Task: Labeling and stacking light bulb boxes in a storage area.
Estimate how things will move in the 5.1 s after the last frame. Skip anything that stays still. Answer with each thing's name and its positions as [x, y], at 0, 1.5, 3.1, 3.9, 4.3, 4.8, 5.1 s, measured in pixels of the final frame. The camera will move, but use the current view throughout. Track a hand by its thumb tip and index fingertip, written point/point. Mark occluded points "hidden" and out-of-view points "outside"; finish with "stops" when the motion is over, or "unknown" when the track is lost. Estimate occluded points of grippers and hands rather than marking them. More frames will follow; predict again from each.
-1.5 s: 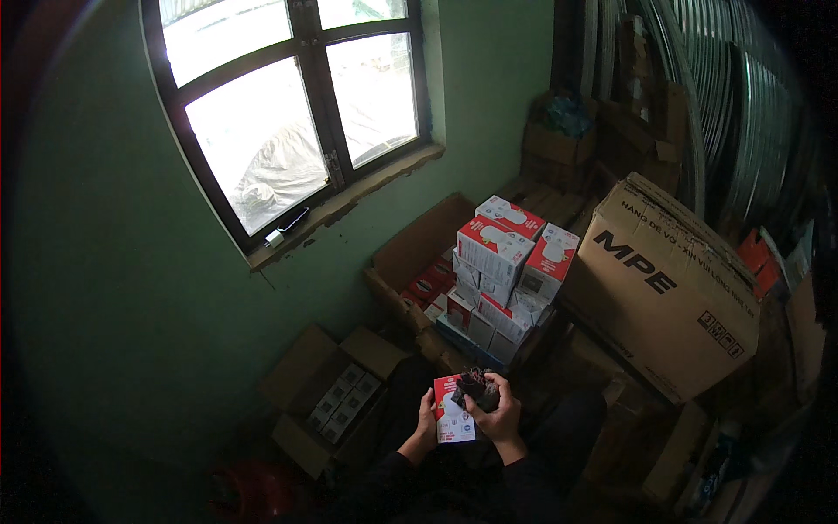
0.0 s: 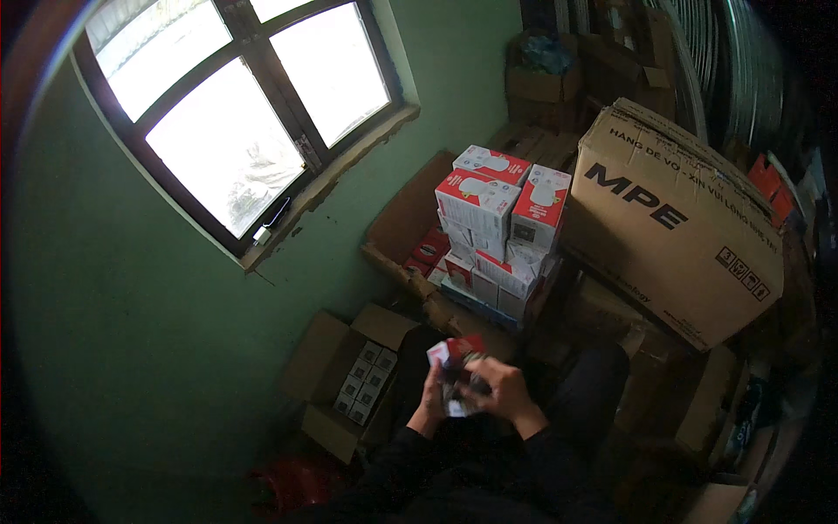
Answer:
red and white light bulb box: [456, 375] [477, 404] [508, 361] [509, 366] [506, 373] [505, 378] [492, 378]
crumpled dark patterned cloth: [466, 379] [510, 326] [478, 346] [479, 348] [473, 349] [470, 339] [464, 341]
left hand: [437, 359]/[463, 356] [453, 372]/[480, 359] [479, 355]/[474, 345] [488, 375]/[485, 366] [483, 377]/[482, 369] [482, 370]/[480, 363] [464, 404]/[467, 392]
right hand: [463, 387]/[472, 369] [527, 328]/[517, 331] [520, 342]/[497, 337] [524, 344]/[513, 342] [529, 342]/[508, 344] [529, 349]/[514, 345] [486, 382]/[504, 332]

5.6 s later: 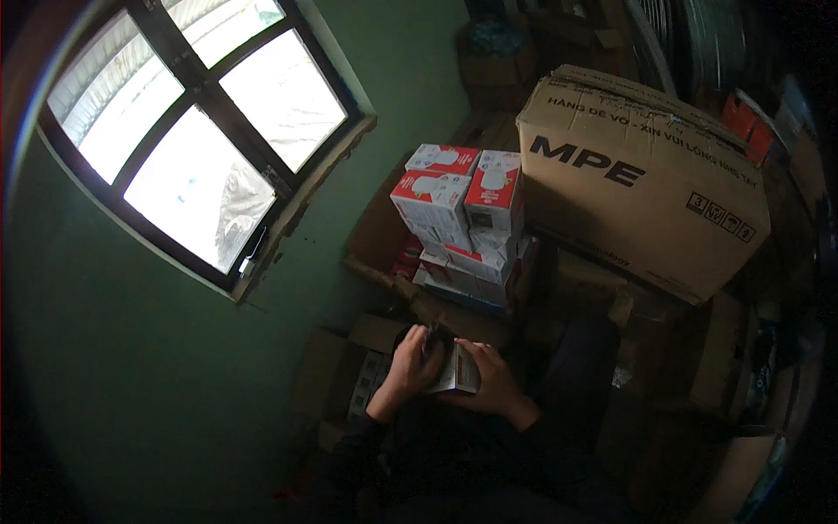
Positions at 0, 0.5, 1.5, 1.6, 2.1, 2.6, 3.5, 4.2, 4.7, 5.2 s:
red and white light bulb box: [456, 368] [466, 364] [467, 370] [470, 361] [450, 387] [462, 366] [457, 360] [449, 361] [379, 153] [422, 149]
crumpled dark patterned cloth: [433, 341] [435, 348] [445, 336] [440, 337] [455, 315] [468, 333] [491, 326] [481, 348] [468, 352] [462, 352]
left hand: [445, 349]/[439, 339] [444, 370]/[436, 360] [452, 351]/[441, 342] [449, 350]/[438, 340] [447, 323]/[444, 315] [473, 358]/[449, 319] [412, 350]/[445, 338] [406, 347]/[442, 341] [356, 168]/[334, 161] [426, 166]/[386, 148]
right hand: [444, 397]/[460, 341] [450, 393]/[468, 335] [457, 388]/[470, 336] [457, 386]/[476, 333] [440, 410]/[441, 366] [445, 386]/[457, 335] [478, 344]/[491, 321] [475, 357]/[481, 340] [463, 357]/[473, 341] [455, 359]/[464, 341]

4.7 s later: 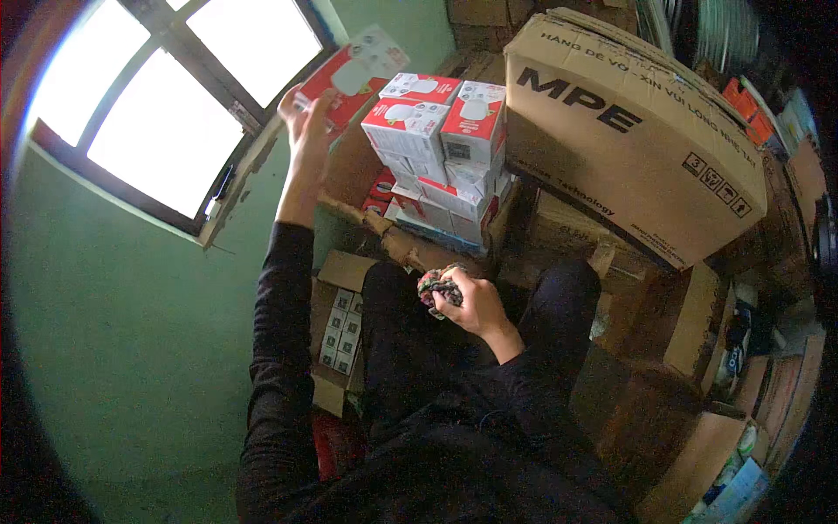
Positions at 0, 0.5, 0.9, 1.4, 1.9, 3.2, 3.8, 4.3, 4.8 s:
red and white light bulb box: [351, 79] [399, 77] [394, 83] stops
red and white light bulb box: [354, 324] [354, 324] [354, 324] [354, 324] hidden [310, 293] [428, 315] [430, 306] [444, 305]
crumpled dark patterned cloth: [440, 291] [435, 291] [436, 295] [519, 319] [572, 352] [473, 288] [441, 309] [432, 334] [456, 319]
left hand: [325, 94]/[302, 89] [402, 94]/[360, 76] [376, 114]/[329, 99] [388, 368]/[381, 369] [380, 342]/[366, 334] [286, 305]/[284, 292] [410, 283]/[437, 281] [400, 278]/[436, 275] [412, 271]/[447, 268]
right hand: [435, 296]/[446, 279] [426, 298]/[437, 280] [429, 300]/[439, 281] [509, 317]/[521, 302] [563, 359]/[581, 343] [459, 300]/[474, 268] [423, 321]/[439, 291] [426, 339]/[433, 314] [439, 324]/[445, 296]

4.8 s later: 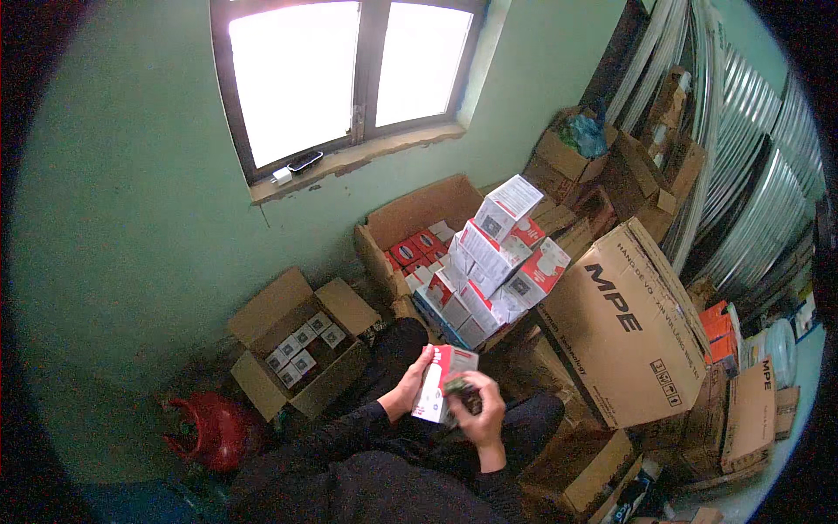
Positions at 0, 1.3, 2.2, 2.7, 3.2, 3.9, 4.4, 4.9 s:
red and white light bulb box: [444, 384] [460, 387] [453, 373] [453, 416] [450, 396] [476, 389] [495, 387] [487, 399]
crumpled dark patterned cloth: [463, 400] [487, 392] [460, 411] [479, 380] [447, 345] [473, 369] [486, 410] [482, 387]
left hand: [426, 345]/[451, 356] [455, 343]/[470, 343] [439, 338]/[463, 358] [460, 377]/[461, 360] [444, 343]/[438, 336] [480, 392]/[480, 368] [484, 420]/[493, 395] [488, 405]/[493, 381]
right hand: [448, 397]/[464, 380] [477, 389]/[494, 379] [454, 406]/[466, 392] [495, 371]/[481, 356] [478, 394]/[473, 366] [503, 384]/[483, 372] [510, 388]/[494, 376] [505, 398]/[511, 381]

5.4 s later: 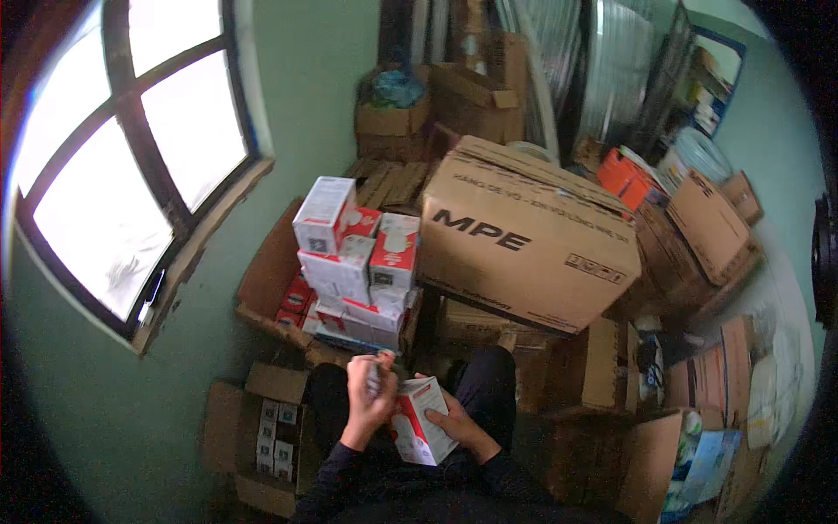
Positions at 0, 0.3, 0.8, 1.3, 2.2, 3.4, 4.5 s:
red and white light bulb box: [424, 421] [408, 426] [391, 419] [396, 410] [402, 407] [415, 438] [450, 381]
crumpled dark patterned cloth: [378, 375] [393, 382] [399, 375] [443, 380] [419, 393] [404, 383] [427, 407]
left hand: [392, 379]/[385, 369] [370, 375]/[393, 380] [360, 390]/[393, 386] [359, 390]/[388, 385] [377, 384]/[399, 376] [394, 423]/[384, 389] [439, 411]/[423, 399]
right hand: [423, 413]/[420, 379] [421, 410]/[408, 394] [402, 403]/[401, 382] [440, 384]/[448, 366] [419, 401]/[419, 380] [427, 393]/[416, 394] [475, 358]/[437, 359]

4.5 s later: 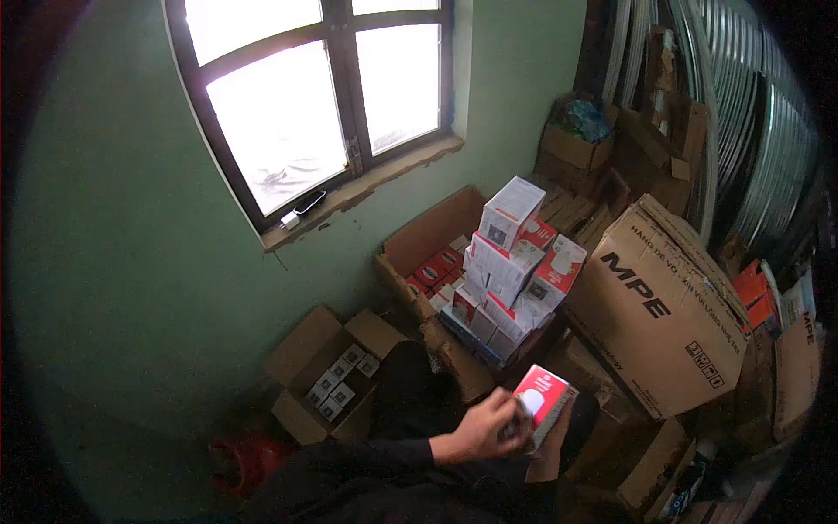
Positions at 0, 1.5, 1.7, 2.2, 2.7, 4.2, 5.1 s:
red and white light bulb box: [540, 407] [498, 422] [482, 439] [463, 429] [468, 410] [479, 313] [556, 235]
crumpled dark patterned cloth: [515, 419] [508, 381] [480, 386] [488, 397] [538, 377] [556, 406] [557, 409]
left hand: [522, 427]/[515, 410] [512, 381]/[505, 371] [483, 380]/[478, 374] [475, 375]/[487, 379] [452, 385]/[467, 361] [442, 305]/[450, 290] [563, 260]/[555, 233]
right hand: [572, 398]/[540, 383] [478, 441]/[521, 402] [468, 461]/[498, 414] [455, 450]/[480, 401] [505, 397]/[522, 377] [543, 413]/[555, 405] [543, 416]/[554, 407]

